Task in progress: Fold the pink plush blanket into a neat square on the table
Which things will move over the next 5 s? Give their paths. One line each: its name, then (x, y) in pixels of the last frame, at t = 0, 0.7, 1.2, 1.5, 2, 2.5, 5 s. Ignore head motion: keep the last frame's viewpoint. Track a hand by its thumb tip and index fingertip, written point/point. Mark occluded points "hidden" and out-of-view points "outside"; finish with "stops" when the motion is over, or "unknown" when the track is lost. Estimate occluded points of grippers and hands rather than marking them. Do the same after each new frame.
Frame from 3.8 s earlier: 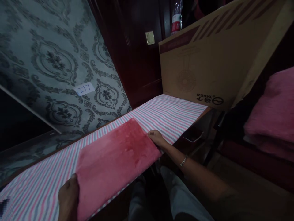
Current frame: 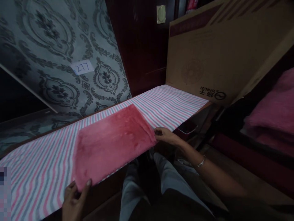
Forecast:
folded pink plush blanket: (113, 142) (114, 144) (117, 141) (117, 142) (119, 139) (123, 139) (143, 104)
right hand: (154, 138)/(153, 136) (153, 141)/(155, 138) (155, 140)/(156, 140) (156, 137)/(158, 135) (129, 140)/(128, 130) (134, 141)/(131, 132) unknown

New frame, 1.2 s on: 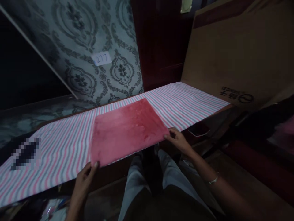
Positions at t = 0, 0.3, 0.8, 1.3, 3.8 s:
folded pink plush blanket: (127, 130) (127, 131) (129, 129) (133, 130) (172, 87)
left hand: (100, 163)/(98, 168) (95, 162)/(93, 165) (116, 142)/(110, 134) (100, 153)/(99, 146) unknown
right hand: (164, 134)/(165, 135) (166, 131)/(167, 130) (139, 131)/(138, 122) (142, 133)/(140, 124) unknown

